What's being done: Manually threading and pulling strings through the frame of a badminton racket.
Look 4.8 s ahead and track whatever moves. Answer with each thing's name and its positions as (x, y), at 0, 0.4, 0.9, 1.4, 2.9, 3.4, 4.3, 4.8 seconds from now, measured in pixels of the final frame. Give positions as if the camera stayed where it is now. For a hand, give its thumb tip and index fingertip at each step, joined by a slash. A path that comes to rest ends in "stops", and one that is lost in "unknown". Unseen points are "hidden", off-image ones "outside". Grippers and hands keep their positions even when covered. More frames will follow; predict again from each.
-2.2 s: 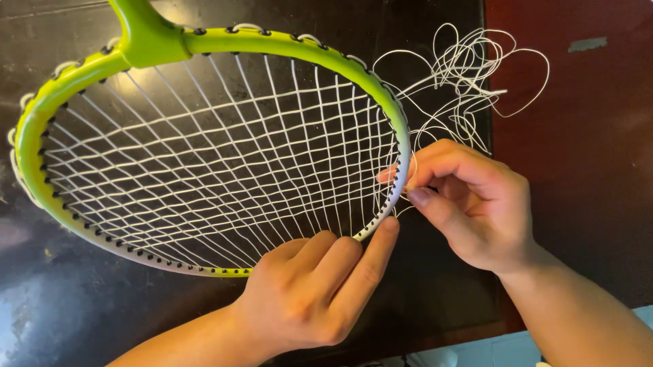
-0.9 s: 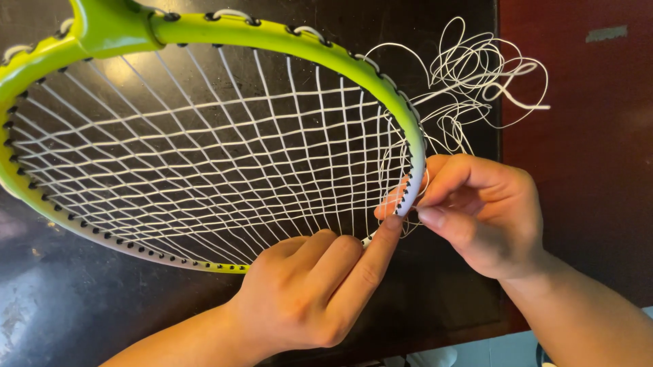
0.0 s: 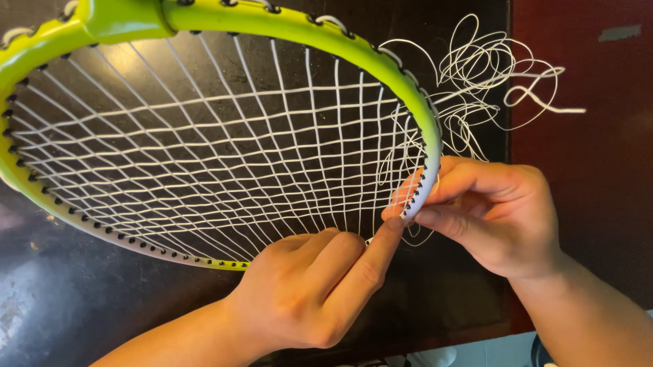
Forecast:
lime green badminton racket: (216, 145) (220, 146) (221, 144) (223, 142) (217, 144) (217, 144) (230, 148) (233, 149)
left hand: (366, 263)/(392, 213) (371, 257)/(388, 212) (369, 259)/(387, 218) (369, 263)/(386, 223) (372, 254)/(398, 202) (374, 250)/(396, 198) (384, 241)/(385, 219) (377, 245)/(378, 227)
right hand: (427, 215)/(424, 209) (423, 213)/(420, 197) (430, 211)/(424, 196) (429, 207)/(431, 181) (439, 199)/(416, 185) (428, 208)/(421, 193) (418, 223)/(417, 200) (419, 223)/(418, 205)

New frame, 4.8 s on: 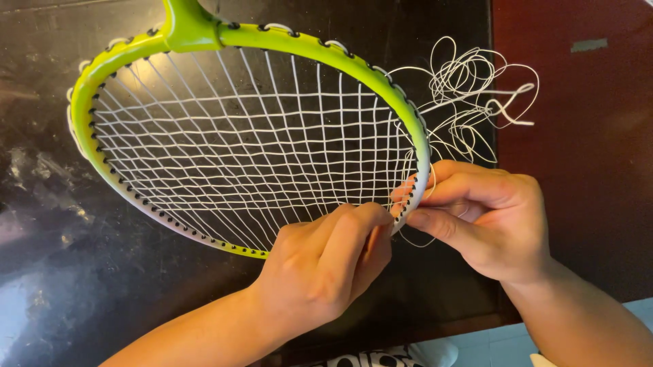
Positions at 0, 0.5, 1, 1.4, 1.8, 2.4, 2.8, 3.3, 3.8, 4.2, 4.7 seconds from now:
lime green badminton racket: (251, 146) (253, 144) (258, 144) (261, 148) (266, 148) (260, 150) (257, 152) (257, 151) (258, 147) (276, 149) (272, 149)
left hand: (380, 234)/(380, 215) (379, 233)/(377, 217) (383, 239)/(379, 214) (391, 241)/(374, 222) (396, 240)/(369, 235) (391, 236)/(367, 239) (388, 235)/(363, 237) (383, 227)/(377, 208) (373, 234)/(370, 218) (366, 234)/(352, 222) (372, 231)/(357, 226)
right hand: (418, 215)/(418, 199) (417, 222)/(415, 205) (406, 216)/(404, 203) (403, 210)/(405, 200) (403, 204)/(409, 189) (405, 212)/(396, 201) (405, 207)/(390, 208) (411, 209)/(389, 197) (408, 209)/(394, 194) (396, 219)/(391, 205) (393, 204)/(401, 196)

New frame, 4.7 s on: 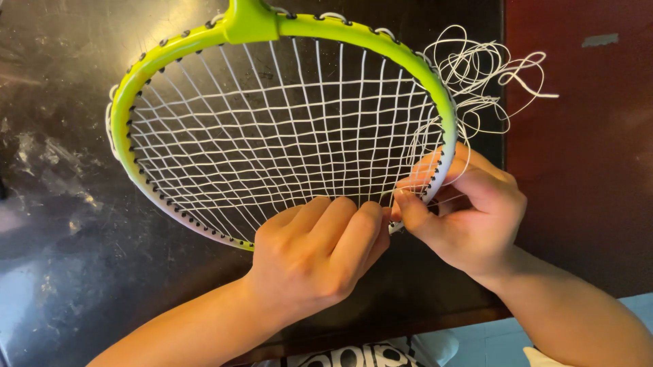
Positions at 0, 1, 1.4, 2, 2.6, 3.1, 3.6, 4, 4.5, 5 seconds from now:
lime green badminton racket: (284, 138) (290, 137) (293, 135) (296, 135) (309, 134) (305, 133) (311, 134) stops
loose white racket string: (465, 90) (458, 91) (454, 91) (466, 92) (459, 88) (448, 95) (436, 106) stops
left hand: (384, 218)/(370, 213) (373, 223)/(370, 202) (362, 228)/(340, 237) (365, 223)/(344, 224) (362, 222)/(340, 221) (361, 218)/(341, 214) (362, 218)/(336, 222) (361, 220)/(335, 223) (359, 221)/(335, 221) (358, 222)/(339, 213)
right hand: (402, 192)/(411, 185) (405, 211)/(397, 203) (408, 205)/(403, 193) (384, 206)/(384, 193) (394, 194)/(387, 200) (388, 205)/(388, 205) (383, 210)/(386, 203) (381, 210)/(383, 202) (389, 215)/(389, 208) (382, 209)/(382, 202)

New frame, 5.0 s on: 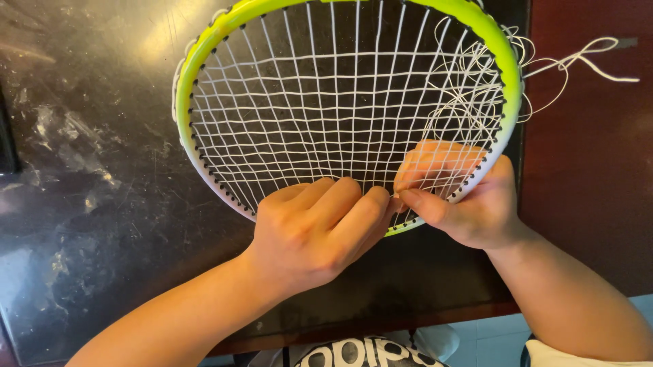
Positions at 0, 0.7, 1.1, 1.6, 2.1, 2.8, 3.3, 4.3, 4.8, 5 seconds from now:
lime green badminton racket: (347, 114) (355, 114) (357, 116) (356, 116) (356, 116) (350, 114) (339, 116) (332, 118) (333, 124) (337, 124)
loose white racket string: (471, 92) (473, 86) (474, 87) (473, 86) (475, 82) (499, 64) (526, 57) (545, 58) (546, 64) (539, 63)
left hand: (389, 207)/(373, 196) (368, 209)/(356, 203) (374, 204)/(363, 194) (371, 209)/(367, 188) (365, 210)/(366, 188) (345, 224)/(337, 212) (314, 223)/(313, 203) (396, 254)/(380, 241) (322, 221)/(338, 190) (275, 258)/(287, 221)
right hand: (408, 195)/(409, 188) (399, 202)/(397, 180) (400, 188)/(408, 186) (401, 186)/(415, 194) (407, 193)/(408, 183) (458, 190)/(457, 165) (475, 171)/(468, 159) (461, 162)/(453, 146) stops

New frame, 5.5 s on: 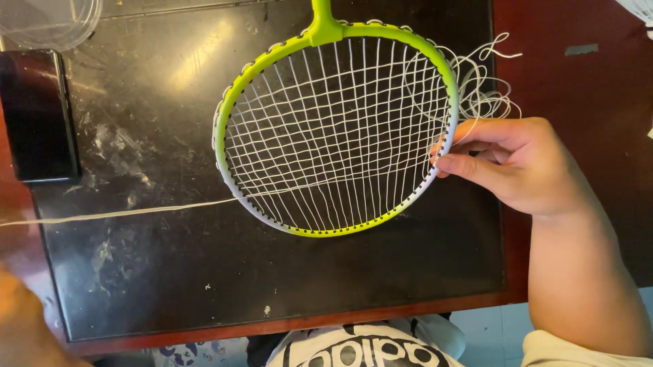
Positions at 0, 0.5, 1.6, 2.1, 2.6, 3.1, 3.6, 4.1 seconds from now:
loose white racket string: (449, 112) (367, 155) (307, 183) (369, 175) (305, 196) (222, 205) (264, 182) (139, 235)
left hand: (67, 250)/(67, 238) (340, 297)/(325, 247) (212, 271)/(176, 285) (365, 203)/(341, 208) (114, 242)/(105, 259) (190, 291)/(120, 221) (326, 200)/(309, 202) (101, 249)/(94, 247)
right hand: (450, 164)/(440, 147) (441, 166)/(433, 154) (442, 166)/(436, 160) (439, 166)/(435, 155) (441, 164)/(437, 157) (436, 169)/(435, 157) (438, 170)/(432, 156) (439, 170)/(437, 161)

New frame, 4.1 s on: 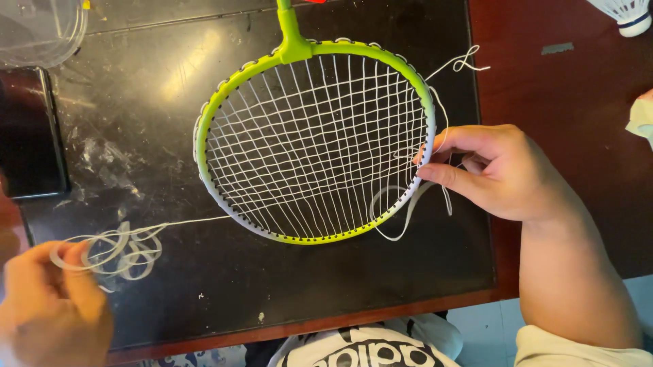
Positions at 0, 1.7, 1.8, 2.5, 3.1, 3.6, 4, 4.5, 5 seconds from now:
loose white racket string: (133, 248) (162, 260) (140, 267) (239, 258) (95, 265) (242, 196) (176, 225) (111, 257) (237, 190)
left hand: (94, 264)/(88, 261) (82, 295)/(38, 264) (123, 322)/(91, 269) (165, 222)/(154, 230) (103, 290)/(79, 267) (321, 219)/(300, 231) (98, 264)/(100, 275) (142, 300)/(125, 274) (384, 215)/(317, 227)
right hand: (429, 173)/(426, 164) (422, 176)/(419, 165) (422, 176)/(419, 164) (421, 179)/(423, 168) (422, 175)/(424, 165) (423, 176)/(425, 164) (421, 176)/(423, 166) (420, 173)/(419, 161) (419, 172)/(417, 154)

